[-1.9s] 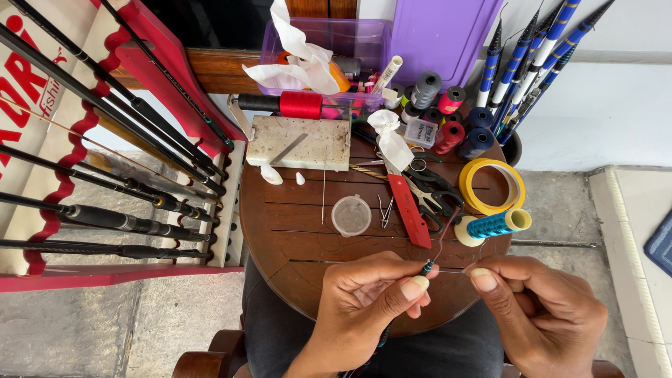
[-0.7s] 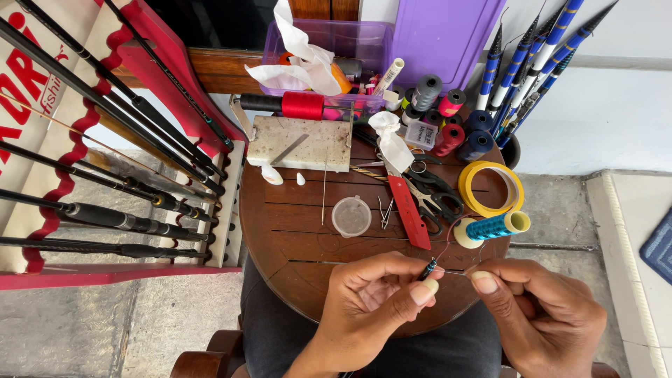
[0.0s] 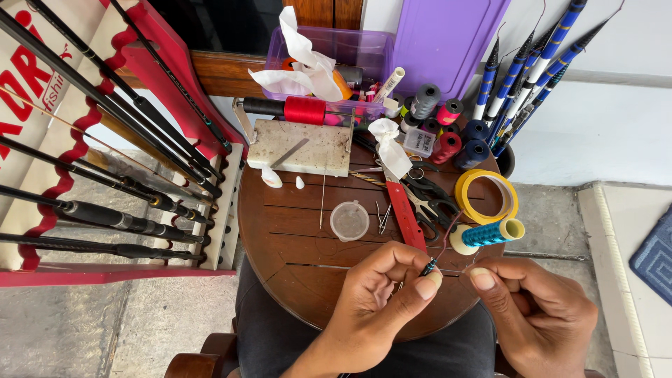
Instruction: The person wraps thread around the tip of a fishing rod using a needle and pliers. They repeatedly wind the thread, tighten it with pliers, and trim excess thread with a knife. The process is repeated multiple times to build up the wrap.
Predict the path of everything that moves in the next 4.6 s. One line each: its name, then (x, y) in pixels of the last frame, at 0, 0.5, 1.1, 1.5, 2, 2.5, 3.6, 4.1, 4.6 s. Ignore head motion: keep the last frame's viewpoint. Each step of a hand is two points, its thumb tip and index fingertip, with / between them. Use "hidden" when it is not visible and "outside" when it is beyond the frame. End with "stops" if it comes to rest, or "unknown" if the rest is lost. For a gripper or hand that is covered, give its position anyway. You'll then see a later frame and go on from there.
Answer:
black fishing rod with teal thread wrap: (427, 270) (415, 273) (352, 244) (311, 237) (322, 241) (297, 243) (297, 236) (306, 236) (343, 256)
long thin metal needle: (322, 196) (322, 196) (322, 196) (322, 196) (322, 196) (322, 196) (373, 253) (399, 278) (427, 299)
left hand: (433, 282)/(432, 274) (440, 275)/(433, 266) (373, 249)/(372, 243) (328, 238)/(326, 232) (335, 241)/(332, 237) (310, 242)/(308, 235) (312, 234)/(308, 229) (320, 234)/(317, 229) (358, 250)/(358, 246)
right hand: (475, 271)/(476, 271) (468, 271)/(469, 270) (450, 277)/(454, 262) (338, 265)/(335, 250) (309, 213)/(322, 203) (321, 236)/(323, 218) (367, 249)/(371, 251) (400, 284)/(405, 281) (429, 299)/(440, 287)

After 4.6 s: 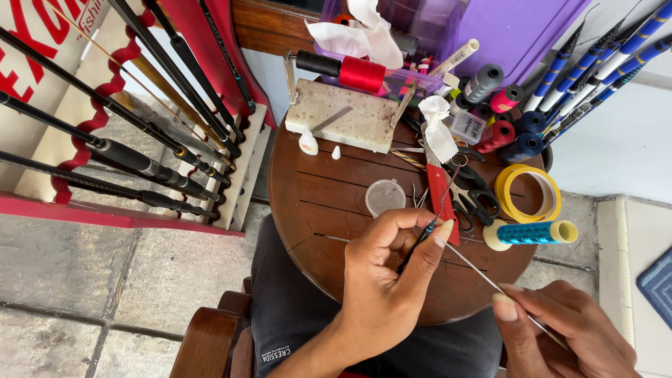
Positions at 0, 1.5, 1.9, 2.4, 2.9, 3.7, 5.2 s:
black fishing rod with teal thread wrap: (423, 236) (394, 217) (389, 216) (386, 214) (399, 218) (453, 235) (459, 240)
long thin metal needle: (504, 294) (498, 300) (434, 244) (431, 240) (484, 283) (527, 302) (535, 295)
left hand: (445, 232)/(440, 228) (415, 217)/(410, 209) (409, 217)/(403, 210) (405, 213)/(397, 207) (419, 217)/(414, 211) (465, 246)/(432, 196) (477, 251)/(441, 191)
right hand: (500, 294)/(514, 283) (501, 303)/(503, 296) (422, 242)/(425, 237) (417, 235)/(418, 228) (475, 288)/(481, 281) (522, 313)/(524, 305) (513, 301)/(525, 289)

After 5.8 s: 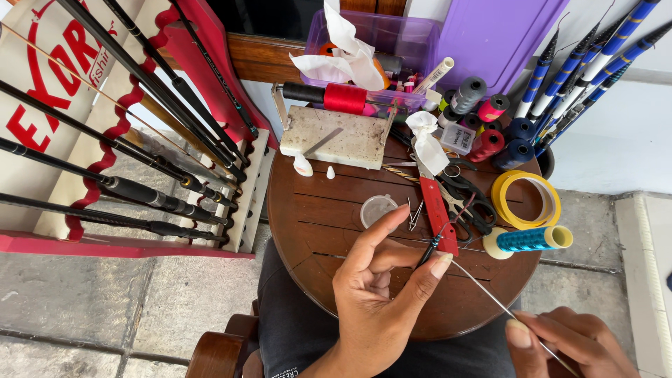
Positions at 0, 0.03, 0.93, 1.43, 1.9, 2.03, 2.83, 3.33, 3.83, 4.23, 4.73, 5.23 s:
black fishing rod with teal thread wrap: (427, 253) (427, 252) (404, 249) (459, 269) (416, 243) (414, 242) (443, 256) (462, 265) (464, 275) (466, 279) (469, 283) (470, 284)
long thin metal needle: (506, 310) (508, 312) (394, 201) (356, 164) (357, 183) stops
metal nail clipper: (427, 288) (427, 288) (427, 288) (427, 288) (427, 288) (427, 288) (432, 293) (545, 345) (558, 303) (527, 301) (524, 305) (520, 305)
left hand: (444, 263)/(408, 207) (443, 263)/(407, 207) (418, 270)/(404, 258) (468, 279)/(453, 274) (426, 259)/(415, 251) (423, 259)/(412, 250) (462, 254)/(456, 266) (485, 272)/(464, 270) (495, 293)/(491, 280) (496, 301)/(490, 293) (498, 307)/(490, 301) (501, 308)/(490, 304)
right hand: (516, 321)/(518, 315) (520, 323)/(520, 318) (374, 259)/(380, 263) (350, 179)/(362, 190) (355, 194)/(371, 212) (375, 243)/(383, 256) (430, 308)/(438, 310) (548, 367)/(545, 356) (566, 338)/(633, 293) (521, 335)/(582, 317) (524, 342)/(581, 325) (524, 335)/(577, 323)

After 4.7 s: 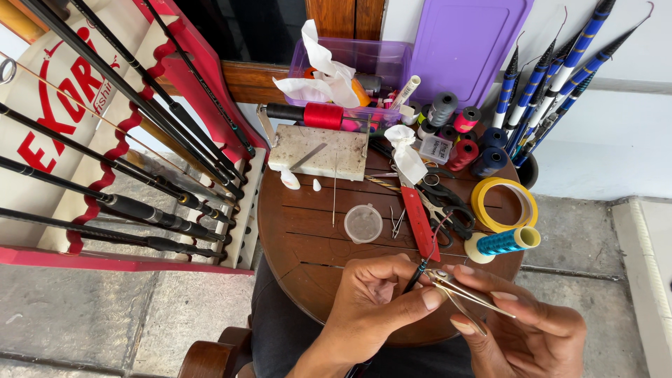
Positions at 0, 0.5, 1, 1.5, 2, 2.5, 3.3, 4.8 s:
black fishing rod with teal thread wrap: (416, 276) (417, 277) (394, 263) (372, 254) (384, 261) (387, 266) (377, 262) (420, 291)
metal nail clipper: (465, 294) (464, 295) (489, 312) (410, 296) (409, 286) stops
left hand: (440, 297)/(435, 292) (442, 297)/(435, 294) (421, 278)/(420, 271) (401, 245)/(401, 236) (406, 248)/(405, 242) (413, 254)/(410, 246) (406, 256)/(410, 249) (405, 318)/(412, 299)
right hand: (465, 328)/(510, 308) (468, 323)/(510, 308) (492, 343)/(527, 305) (399, 290)/(412, 284) (378, 318)/(386, 294) (370, 327)/(395, 284) (430, 276)/(427, 269) (448, 283)/(446, 274)

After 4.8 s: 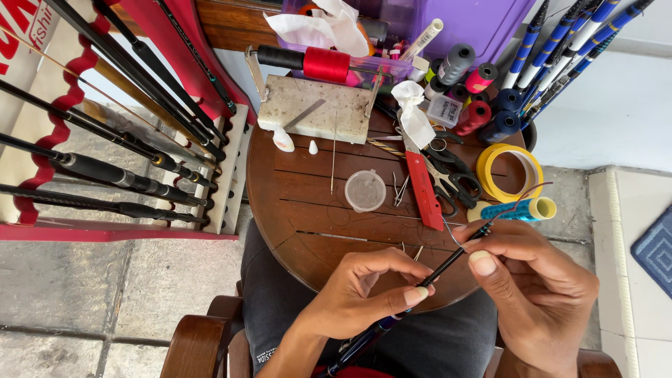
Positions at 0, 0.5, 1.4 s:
black fishing rod with teal thread wrap: (441, 268) (443, 273) (456, 264)
left hand: (422, 296)/(430, 275) (434, 292)/(446, 273) (458, 286)/(454, 260)
right hand: (476, 260)/(473, 250) (469, 272)/(466, 262) (482, 264)/(482, 252)

